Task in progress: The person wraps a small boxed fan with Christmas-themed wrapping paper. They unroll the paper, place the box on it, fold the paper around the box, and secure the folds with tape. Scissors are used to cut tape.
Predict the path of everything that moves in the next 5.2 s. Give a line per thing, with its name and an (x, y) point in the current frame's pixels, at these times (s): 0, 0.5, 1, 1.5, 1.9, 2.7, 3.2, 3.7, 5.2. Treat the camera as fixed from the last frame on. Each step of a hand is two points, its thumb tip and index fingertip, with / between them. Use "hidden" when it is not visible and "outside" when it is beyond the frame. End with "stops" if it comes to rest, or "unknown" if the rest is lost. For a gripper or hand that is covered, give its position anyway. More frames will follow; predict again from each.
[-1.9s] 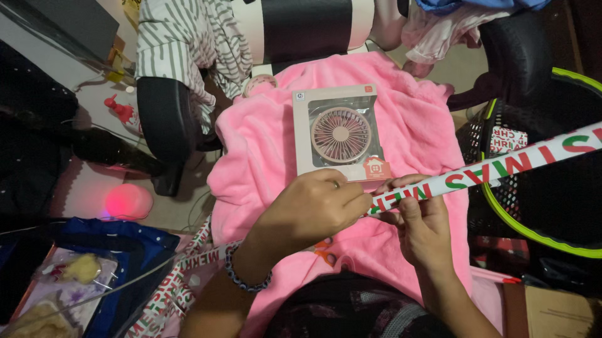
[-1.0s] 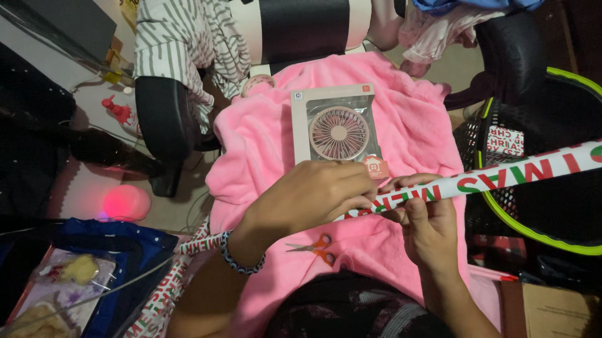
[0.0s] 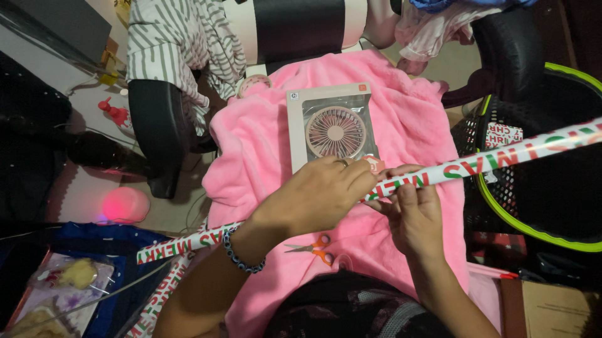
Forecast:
Merry Christmas wrapping paper sheet: (381, 190) (373, 171) (371, 168) (368, 166) (365, 166) (359, 163) (348, 161) (322, 158) (328, 144)
left hand: (359, 192)/(367, 177) (350, 180)/(349, 172) (349, 176)/(348, 170) (348, 179)/(349, 172) (340, 176)/(350, 171) (336, 177)/(344, 174) (344, 186)/(345, 182) (344, 184)/(339, 181) (329, 169)/(302, 151)
right hand: (405, 182)/(395, 173) (391, 167)/(382, 161) (393, 160)/(379, 159) (400, 159)/(390, 156) (404, 158)/(392, 158) (408, 154)/(393, 156) (407, 152)/(392, 156) (402, 151)/(383, 158) (353, 174)/(361, 155)

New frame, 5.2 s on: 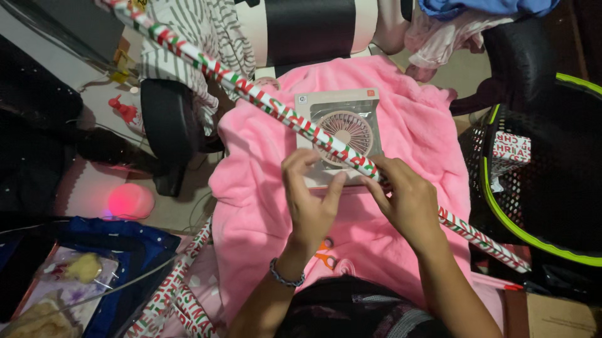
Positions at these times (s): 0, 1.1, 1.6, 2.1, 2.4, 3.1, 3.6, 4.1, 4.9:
Merry Christmas wrapping paper sheet: (339, 150) (347, 185) (353, 188) (354, 193) stops
left hand: (340, 175)/(313, 156) (342, 197)/(347, 185) (343, 196)/(346, 188) (340, 199)/(345, 195) (342, 199)/(346, 188) stops
right hand: (363, 180)/(372, 162) (370, 197)/(365, 174) (370, 200)/(363, 178) stops

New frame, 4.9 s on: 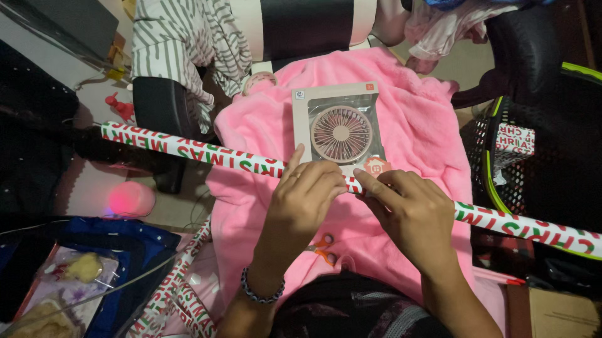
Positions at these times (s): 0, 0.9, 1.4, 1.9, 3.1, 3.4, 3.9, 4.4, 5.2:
Merry Christmas wrapping paper sheet: (352, 184) (357, 183) (344, 176) (332, 170) (382, 151) (372, 154) (372, 159) (372, 163) (413, 152)
left hand: (342, 191)/(338, 183) (348, 179)/(346, 165) (348, 189)/(352, 174) (348, 186)/(346, 185) (361, 181)/(349, 164) (371, 165)/(363, 161) (357, 165)/(351, 166) (351, 170)/(344, 169) (289, 152)/(305, 158)
right hand: (363, 195)/(358, 173) (365, 196)/(361, 170) (361, 196)/(362, 166) (359, 199)/(363, 161) (390, 178)/(382, 172) (376, 177)/(382, 156) (380, 182)/(370, 167) (387, 181)/(367, 167) (417, 172)/(408, 160)

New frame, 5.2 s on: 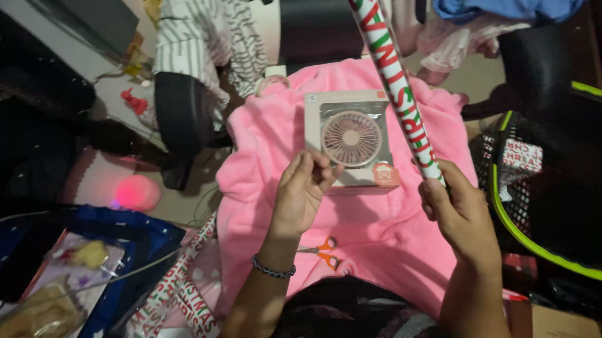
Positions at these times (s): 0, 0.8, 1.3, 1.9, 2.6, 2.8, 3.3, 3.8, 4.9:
Merry Christmas wrapping paper sheet: (425, 161) (411, 169) (404, 171) (378, 175) (374, 176) (375, 177) (371, 184) (357, 184) (354, 188)
left hand: (304, 154)/(320, 161) (284, 162)/(296, 176) (259, 222)/(260, 214) (211, 311)/(207, 310) (228, 301)/(226, 293) (242, 279)/(231, 276) (299, 241)/(291, 234) (196, 307)/(193, 310) (224, 304)/(214, 281)
right hand: (428, 181)/(419, 170) (413, 187)/(411, 172) (406, 187)/(405, 172) (380, 191)/(382, 168) (385, 196)/(384, 175) (395, 189)/(382, 180) (391, 192)/(378, 184) (375, 189)/(363, 184) (375, 197)/(364, 186)

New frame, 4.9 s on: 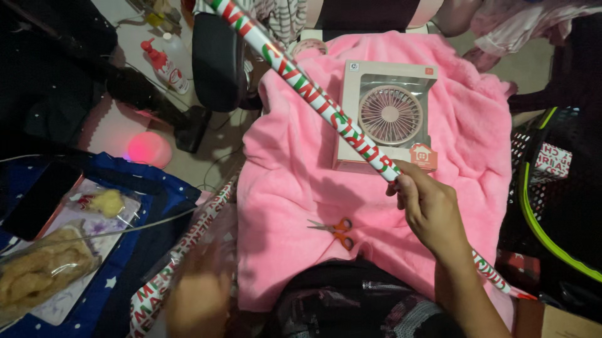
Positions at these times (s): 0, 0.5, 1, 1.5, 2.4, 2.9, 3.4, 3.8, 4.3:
Merry Christmas wrapping paper sheet: (381, 164) (370, 174) (383, 186) (388, 191) (421, 152) (390, 129) (365, 125) (351, 122) (339, 111)
left hand: (233, 266)/(225, 243) (357, 181)/(376, 157) (358, 187)/(364, 178) (359, 199)/(376, 176) (383, 128)/(398, 112) (350, 50)/(347, 44) (292, 15)/(289, 14) (279, 14)/(277, 15) (255, 4)/(257, 6)
right hand: (402, 175)/(391, 163) (395, 190)/(394, 178) (395, 202)/(408, 188) (400, 195)/(405, 182) (398, 178)/(390, 173) (401, 181)/(399, 179) (415, 176)/(412, 171) (433, 171)/(421, 158) (397, 159)/(417, 144)

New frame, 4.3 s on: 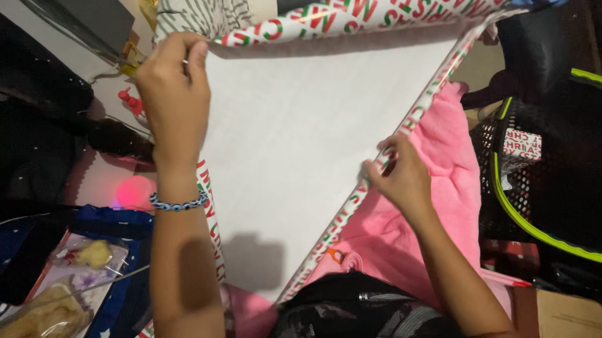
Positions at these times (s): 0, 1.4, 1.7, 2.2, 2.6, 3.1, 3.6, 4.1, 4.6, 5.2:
Merry Christmas wrapping paper sheet: (301, 131) (352, 125) (350, 125) (341, 124) (338, 110) (334, 105) (266, 107) (234, 120) (242, 113) (303, 159)
boxed pink fan: (346, 131) (346, 131) (346, 131) (346, 131) (346, 131) (346, 131) (346, 131) (346, 131) (383, 132) (518, 176)
left hand: (197, 46)/(199, 48) (222, 110)/(232, 97) (231, 121)/(228, 98) (215, 116)/(210, 84) (201, 109)/(196, 74) (199, 87)/(200, 49) (149, 51)/outside (349, 174)/(346, 160) (346, 183)/(347, 171) (372, 235)/(391, 224)
right hand: (368, 167)/(385, 149) (443, 94)/(436, 69) (432, 101)/(447, 79) (440, 87)/(465, 70) (469, 71)/(468, 76) (476, 68)/(464, 70) (391, 130)/(384, 107) (370, 170)/(381, 125) (382, 186)/(381, 158) (552, 263)/(558, 224)

